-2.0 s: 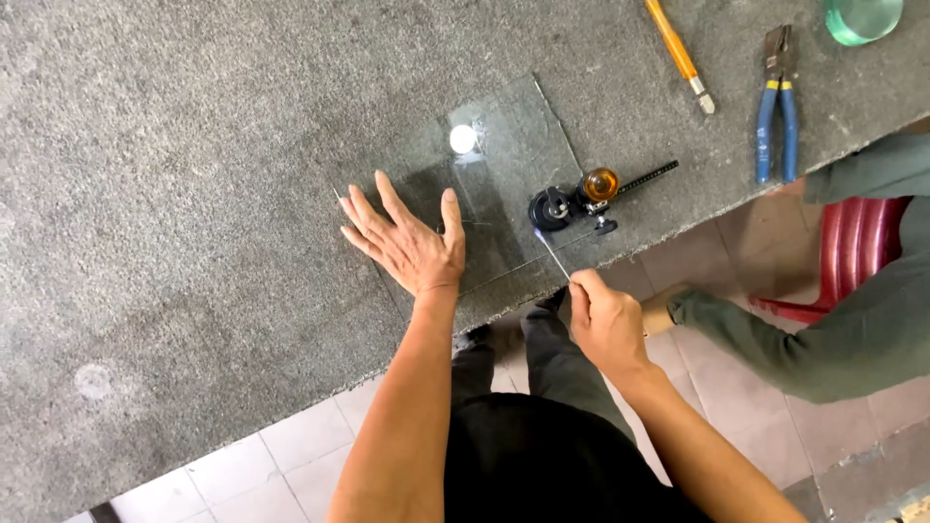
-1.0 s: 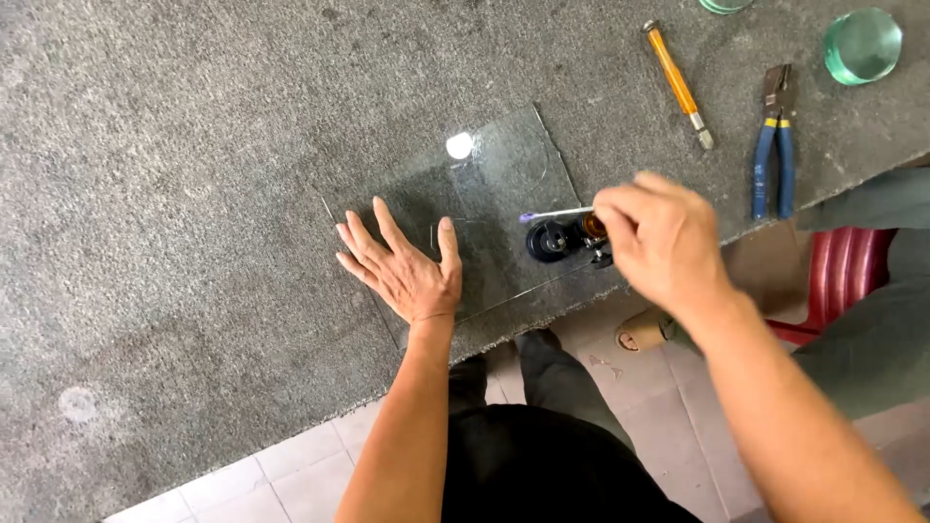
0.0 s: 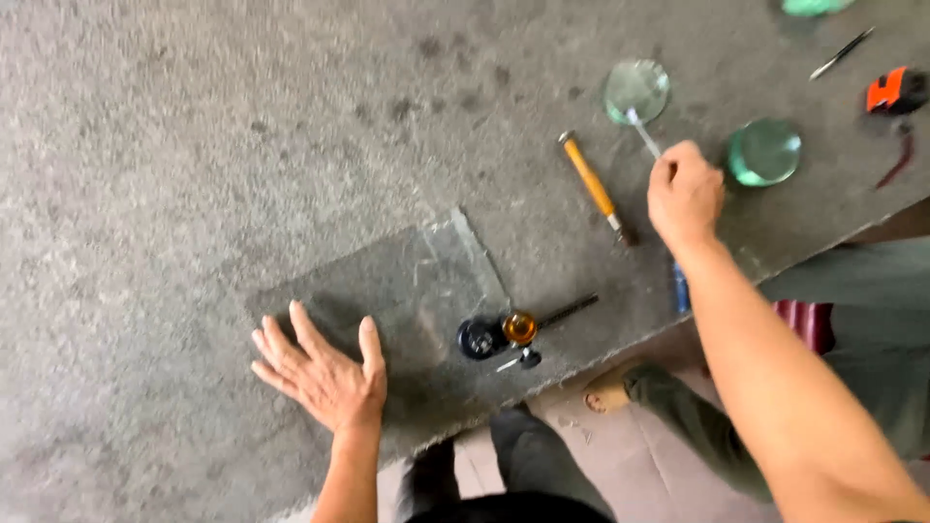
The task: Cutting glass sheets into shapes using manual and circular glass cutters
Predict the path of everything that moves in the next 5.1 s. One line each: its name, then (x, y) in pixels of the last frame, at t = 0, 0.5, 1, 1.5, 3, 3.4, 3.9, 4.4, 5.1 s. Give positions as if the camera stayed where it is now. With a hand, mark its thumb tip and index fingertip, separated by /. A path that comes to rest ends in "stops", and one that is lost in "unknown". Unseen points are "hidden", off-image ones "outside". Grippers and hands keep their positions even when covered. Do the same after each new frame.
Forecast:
cotton swab with purple tip: (645, 135) (640, 158) stops
black circular glass cutter with amber knob: (509, 333) (509, 333) (520, 336) (519, 333) (465, 356) (436, 346) (503, 305) (515, 328) hidden
left hand: (368, 321)/(291, 308) (368, 324)/(293, 312) (386, 320)/(318, 301) (384, 317)/(311, 301) (337, 415)/(209, 403) (338, 413)/(215, 397) (335, 414)/(210, 397) (352, 406)/(257, 376) (896, 503)/(912, 452)
right hand: (667, 162)/(665, 166) (563, 304)/(563, 290) (571, 307)/(575, 303) (571, 303)/(575, 305) (445, 400)/(465, 396) (431, 346)/(444, 330) (514, 271)/(528, 276) (545, 318)/(560, 322) (815, 418)/(829, 408)

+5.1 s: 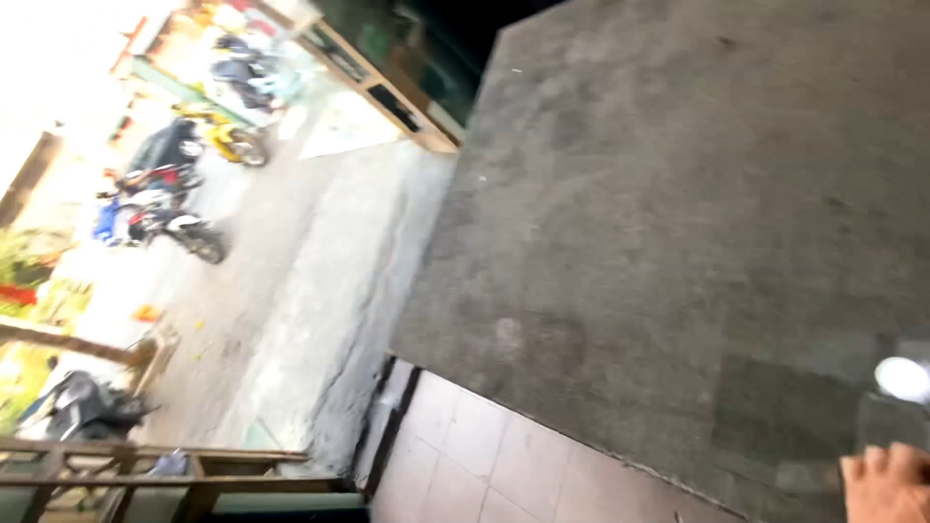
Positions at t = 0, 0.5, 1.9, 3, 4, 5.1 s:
orange pen-style glass cutter: hidden hidden (546, 336) (536, 217) (483, 285) (481, 305)
right hand: (826, 409)/(838, 399) (826, 493)/(827, 481) (566, 362)/(570, 350) (520, 248)/(515, 268) (472, 280)/(470, 273) (470, 292)/(475, 298)

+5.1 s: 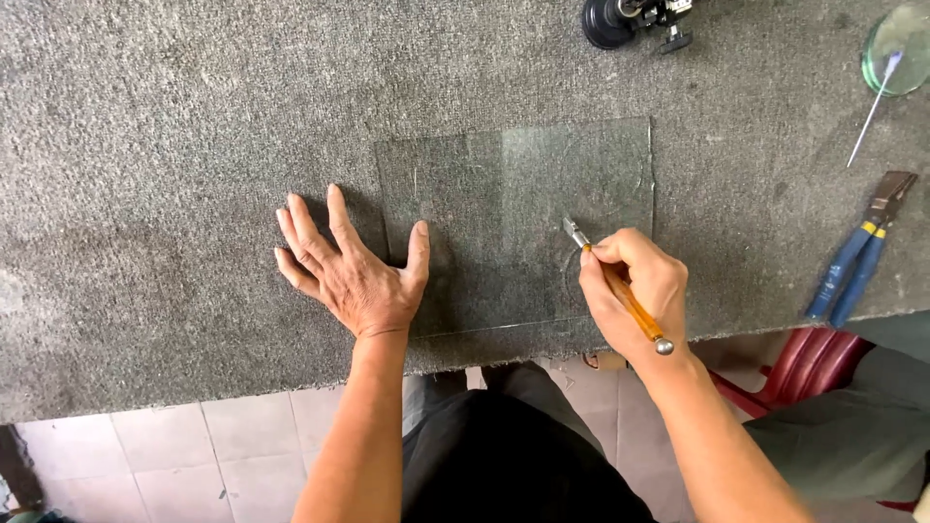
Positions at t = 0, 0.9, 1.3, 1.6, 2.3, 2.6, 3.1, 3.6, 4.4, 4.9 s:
orange pen-style glass cutter: (619, 286) (628, 380) (618, 370) (617, 395) (633, 177) (621, 175) (619, 197) (665, 249) (638, 407) (613, 350)
large clear glass sheet: (517, 230) (517, 230) (517, 230) (517, 230) (517, 230) (517, 230) (517, 230) (517, 230) (528, 234) (550, 228)
left hand: (419, 227)/(330, 188) (420, 227)/(331, 190) (422, 225)/(333, 190) (422, 228)/(332, 195) (420, 232)/(329, 192) (420, 231)/(328, 191) (418, 231)/(327, 190) (414, 231)/(320, 192) (481, 315)/(485, 324) (496, 291)/(494, 300)
right hand: (593, 253)/(600, 265) (600, 337)/(604, 351) (595, 332)/(601, 347) (591, 357)/(608, 384) (599, 155)/(607, 163) (592, 146)/(598, 158) (593, 171)/(601, 182) (632, 226)/(633, 226) (645, 421)/(638, 409) (612, 351)/(606, 351)

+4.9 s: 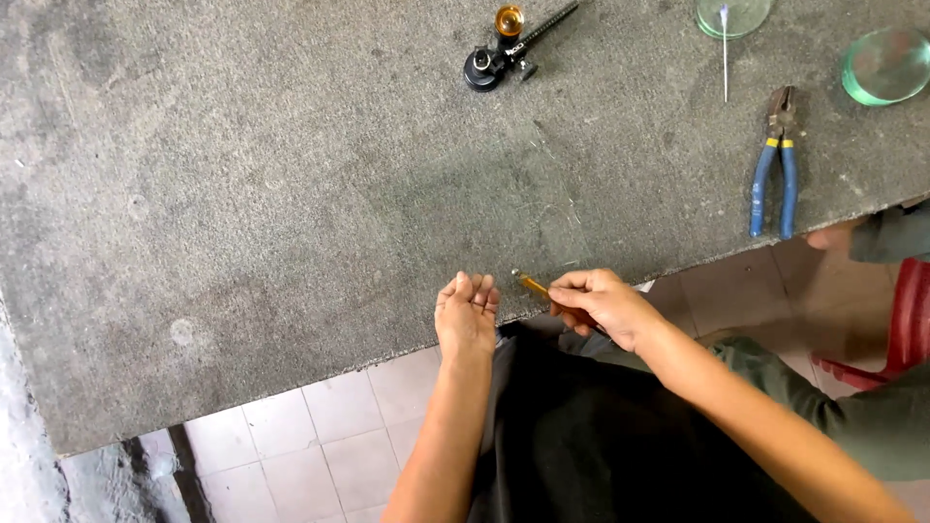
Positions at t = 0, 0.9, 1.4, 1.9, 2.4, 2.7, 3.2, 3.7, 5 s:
orange pen-style glass cutter: (552, 296) (557, 261) (554, 261) (551, 265) (565, 270) (592, 266) (533, 235) (538, 227) (519, 177)
large clear glass sheet: (487, 218) (475, 217) (469, 214) (468, 216) (465, 218) (464, 224) (461, 229) (460, 230) (450, 224)
left hand: (459, 273)/(461, 281) (458, 248)/(475, 258) (470, 243)/(497, 261) (470, 242)/(496, 259) (465, 247)/(490, 264) (449, 265)/(475, 283) (449, 268)/(477, 288) (451, 270)/(478, 290) (449, 276)/(473, 301)
right hand: (550, 296)/(548, 298) (519, 228)/(526, 265) (515, 237)/(524, 268) (514, 239)/(524, 269) (541, 260)/(541, 281) (588, 269)/(568, 259) (531, 232)/(516, 235) (534, 230)/(520, 232) (522, 180)/(503, 181)

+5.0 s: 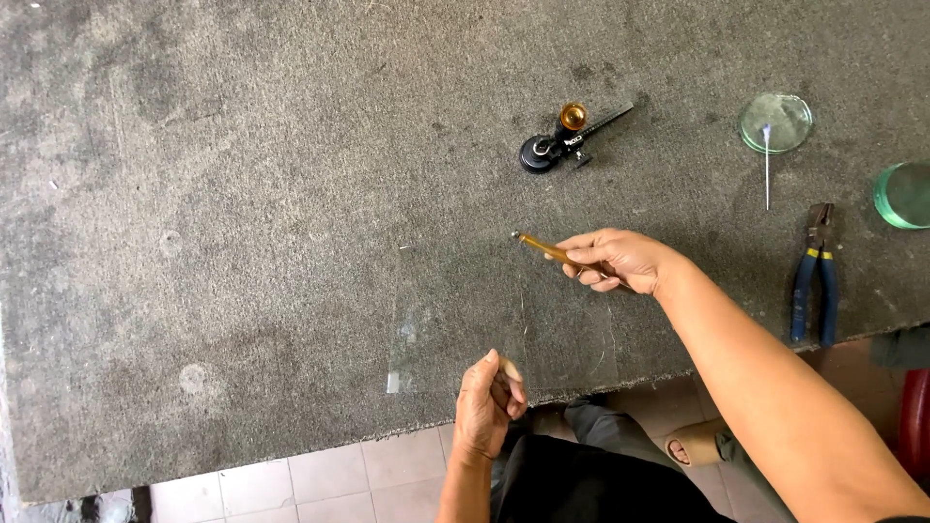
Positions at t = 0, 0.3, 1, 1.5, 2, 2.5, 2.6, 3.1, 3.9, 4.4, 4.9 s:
orange pen-style glass cutter: (567, 257) (571, 255) (617, 264) (664, 268) (665, 298) (780, 333) (763, 327) (718, 303) (700, 304) (739, 336) (686, 340)
large clear glass sheet: (498, 298) (499, 298) (505, 304) (470, 309) (423, 290) stops
narrow glass piece with scored circle: hidden hidden hidden (625, 282) (653, 287) (642, 284) (642, 284) (647, 271) (644, 271) (664, 264) (665, 273)
left hand: (494, 351)/(517, 380) (495, 351)/(519, 377) (507, 339)/(532, 360) (505, 346)/(530, 361) (459, 328)/(481, 342) (567, 367)/(568, 367) (583, 351)/(580, 349) (580, 313)/(566, 309) (579, 314)/(577, 312) (613, 292)/(591, 301) (594, 300)/(591, 300)
right hand: (570, 261)/(549, 258) (573, 258)/(552, 255) (601, 260)/(581, 274) (627, 282)/(620, 285) (648, 306)/(656, 330) (742, 329)/(735, 322) (728, 326)/(726, 315) (687, 302)/(692, 299) (669, 297)/(682, 303) (710, 342)/(710, 338) (708, 347)/(701, 355)

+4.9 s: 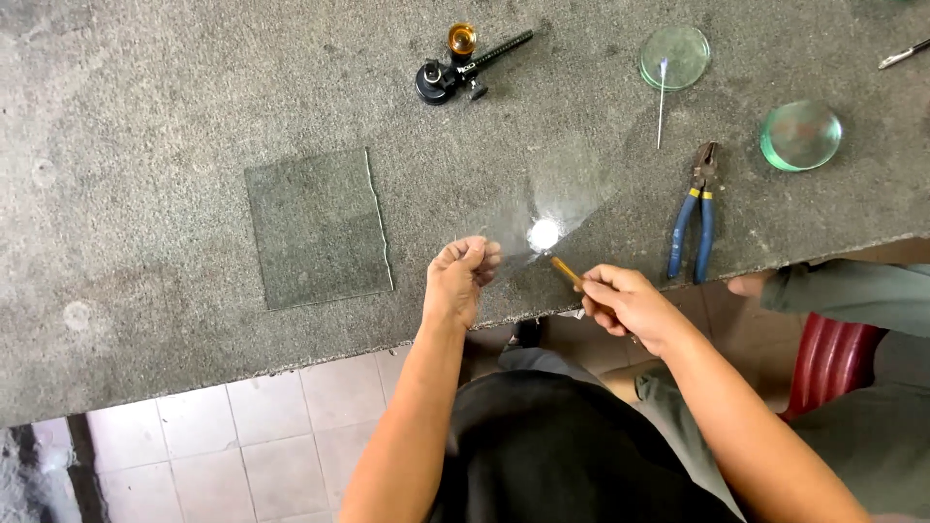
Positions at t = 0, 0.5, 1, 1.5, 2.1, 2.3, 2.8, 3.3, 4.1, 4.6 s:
orange pen-style glass cutter: (580, 283) (563, 277) (592, 278) (610, 176) stops
blue-handled pliers: (696, 209) (696, 209) (696, 209) (696, 188) (676, 273) (575, 392) (487, 385) (489, 376) (483, 413) (486, 388)
narrow glass piece with scored circle: (541, 211) (489, 259) (463, 266) (471, 269) (465, 275) (458, 299) (463, 304) stops
left hand: (484, 241)/(483, 241) (475, 247)/(474, 247) (455, 282)/(449, 279) (452, 278)/(450, 280) (444, 300)/(431, 322) (442, 307)/(414, 311) (449, 305)/(415, 287) (446, 308)/(419, 290) (444, 312)/(434, 312) (451, 297)/(440, 258)
right hand: (586, 286)/(580, 295) (566, 281)/(563, 288) (584, 291)/(584, 288) (657, 218)/(694, 199) (658, 313)/(660, 313) (565, 421)/(556, 424) (489, 415)/(481, 397) (490, 398)/(489, 401) (486, 442)/(478, 419) (487, 420)/(478, 399)

